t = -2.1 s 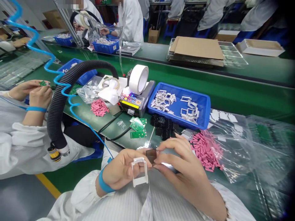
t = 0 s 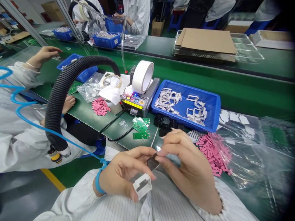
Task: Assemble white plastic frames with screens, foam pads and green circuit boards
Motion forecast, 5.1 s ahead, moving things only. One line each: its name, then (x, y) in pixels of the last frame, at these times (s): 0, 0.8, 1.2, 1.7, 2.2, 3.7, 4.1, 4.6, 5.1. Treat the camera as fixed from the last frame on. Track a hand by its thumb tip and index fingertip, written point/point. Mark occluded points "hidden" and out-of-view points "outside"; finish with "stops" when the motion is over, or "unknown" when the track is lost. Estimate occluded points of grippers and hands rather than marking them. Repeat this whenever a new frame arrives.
white plastic frame: (142, 185) (144, 180) (134, 168) (134, 163) (136, 164) (152, 151) (154, 153) (146, 169) (145, 162)
small dark glass screen: (153, 162) (151, 158) (145, 152) (145, 151) (151, 150) (153, 152) (154, 154) (146, 169) (145, 162)
white square pad: hidden hidden hidden hidden hidden (189, 143) (189, 143) (158, 166) (149, 148)
left hand: (137, 204)/(153, 179) (142, 199)/(154, 172) (129, 168)/(144, 161) (127, 158)/(144, 158) (132, 159)/(146, 156) (146, 150)/(155, 143) (147, 151)/(158, 148) (139, 169)/(155, 168) (140, 163)/(153, 160)
right hand: (159, 153)/(159, 157) (156, 148)/(156, 153) (159, 159)/(158, 167) (157, 157)/(155, 149) (152, 151)/(153, 144) (191, 145)/(192, 143) (194, 143)/(194, 145) (155, 156)/(148, 158) (151, 147)/(147, 147)

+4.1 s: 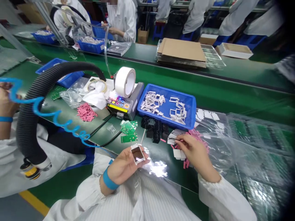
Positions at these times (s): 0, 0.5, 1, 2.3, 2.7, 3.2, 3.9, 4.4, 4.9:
white plastic frame: (138, 154) (129, 170) (128, 164) (133, 153) (132, 149) (143, 152) (143, 161) (136, 156) (128, 151)
small dark glass screen: (138, 155) (129, 170) (128, 164) (134, 153) hidden hidden hidden hidden hidden
white square pad: (171, 141) (140, 166) (133, 150) (138, 151) (133, 148) (142, 151) (143, 161) (136, 157) (128, 151)
pink foam strip: hidden hidden hidden hidden hidden (164, 141) (152, 167) (138, 167) (135, 154)
left hand: (131, 153)/(142, 149) (121, 171)/(138, 168) (122, 166)/(136, 161) (133, 159)/(136, 145) (136, 154)/(137, 144) (137, 150)/(144, 147) (138, 160)/(147, 155) (133, 158)/(142, 153) (127, 156)/(129, 140)
right hand: (176, 140)/(176, 142) (137, 157)/(131, 160) (136, 148)/(131, 149) (143, 157)/(133, 144) (137, 153)/(132, 153) (167, 142)/(168, 144) (160, 160)/(157, 164) (145, 160)/(142, 166) (131, 156)/(133, 150)

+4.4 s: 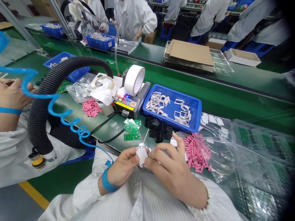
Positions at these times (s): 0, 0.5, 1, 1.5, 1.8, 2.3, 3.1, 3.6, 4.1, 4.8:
white plastic frame: (142, 154) (134, 148) (101, 148) (60, 160) (79, 158) (120, 143) (116, 139) (107, 142) (122, 149) (127, 161)
small dark glass screen: hidden hidden (101, 148) (60, 160) (79, 158) (121, 143) (117, 139) hidden hidden hidden
white square pad: (142, 155) (134, 148) hidden hidden hidden hidden hidden (107, 141) (123, 149) hidden
pink foam strip: (144, 165) (140, 151) hidden hidden hidden hidden hidden hidden hidden hidden
green circuit board: (132, 137) (132, 137) (132, 137) (132, 137) (132, 137) hidden hidden (132, 137) (128, 163) (134, 163)
left hand: (139, 155)/(147, 151) (133, 153)/(135, 137) (97, 151)/(101, 146) (56, 162)/(56, 153) (77, 159)/(77, 150) (119, 142)/(125, 136) (116, 140)/(118, 135) (106, 143)/(109, 138) (129, 157)/(128, 141) (127, 153)/(140, 159)
right hand: (152, 158)/(147, 164) (136, 153)/(139, 148) (123, 129)/(124, 129) (124, 110)/(129, 116) (113, 126)/(119, 131) (123, 145)/(126, 151) (116, 161)/(114, 142) (135, 135)/(135, 136) (136, 154)/(126, 152) (137, 145)/(136, 146)

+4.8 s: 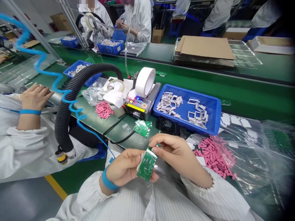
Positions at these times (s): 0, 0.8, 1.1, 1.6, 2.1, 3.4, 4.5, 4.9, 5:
green circuit board: (147, 165) (148, 166) (151, 164) (151, 168) (147, 164) (180, 137) (257, 106) stops
white plastic frame: hidden hidden hidden hidden hidden hidden (191, 108) (160, 164) (156, 166)
left hand: (141, 156)/(153, 162) (141, 161)/(151, 164) (146, 162)/(154, 163) (146, 162)/(155, 170) (143, 158)/(158, 162) (169, 152)/(167, 137) (147, 147)/(148, 148) (156, 164)/(160, 162) (157, 167)/(157, 169)
right hand: (150, 148)/(149, 149) (150, 150)/(148, 154) (153, 150)/(150, 155) (155, 154)/(152, 160) (154, 150)/(149, 157) (185, 141)/(186, 138) (188, 110)/(190, 109) (163, 171)/(164, 165) (159, 168)/(160, 164)

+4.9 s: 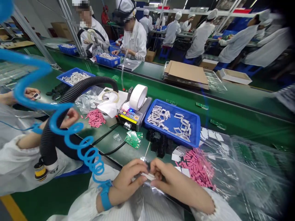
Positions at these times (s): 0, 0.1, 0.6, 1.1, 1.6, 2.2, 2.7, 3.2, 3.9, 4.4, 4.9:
white plastic frame: (148, 176) (144, 179) (124, 187) (62, 169) (62, 171) (121, 190) (135, 195) (137, 186) (117, 157) (121, 170) (124, 180)
small dark glass screen: hidden hidden hidden (89, 158) (63, 174) (135, 176) (144, 175) (145, 168) (126, 151) (130, 164) (128, 167)
left hand: (145, 176)/(148, 174) (146, 180)/(145, 182) (119, 185)/(128, 172) (60, 171)/(62, 159) (65, 169)/(64, 166) (115, 188)/(132, 190) (133, 199)/(149, 190) (134, 195)/(149, 182) (114, 155)/(124, 155) (115, 168)/(126, 165) unknown
right hand: (151, 183)/(152, 177) (147, 181)/(148, 176) (154, 146)/(153, 144) (83, 166)/(84, 162) (57, 174)/(58, 173) (137, 173)/(131, 172) (152, 168)/(151, 173) (152, 164)/(150, 168) (143, 162)/(142, 167) (129, 163)/(126, 156) (132, 183)/(131, 159)

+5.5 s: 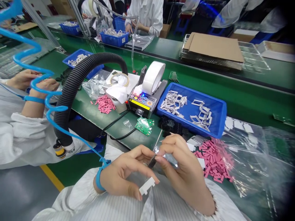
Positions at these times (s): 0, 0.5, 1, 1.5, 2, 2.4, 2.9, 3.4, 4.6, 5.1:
white plastic frame: (147, 186) (130, 149) (136, 160) (142, 160) (156, 156) (159, 160) (154, 151) (161, 155) (156, 163) (146, 146)
small dark glass screen: (153, 162) (140, 141) (148, 150) (157, 146) (157, 156) (159, 160) (154, 152) (161, 155) (156, 164) (146, 146)
white square pad: hidden hidden hidden hidden hidden hidden hidden (199, 153) (163, 152) (155, 142)
left hand: (142, 202)/(160, 183) (124, 148)/(138, 149) (130, 154)/(145, 156) (137, 156)/(152, 153) (150, 154)/(165, 154) (152, 158)/(166, 162) (150, 153)/(159, 147) (156, 153)/(166, 148) (150, 161)/(163, 156) (140, 140)/(151, 138)
right hand: (159, 153)/(158, 158) (159, 156)/(160, 163) (147, 165)/(146, 144) (158, 147)/(157, 141) (159, 163)/(159, 149) (162, 170)/(158, 152) (155, 163)/(152, 144) (195, 148)/(195, 151) (166, 149)/(157, 142) (168, 145)/(164, 145)

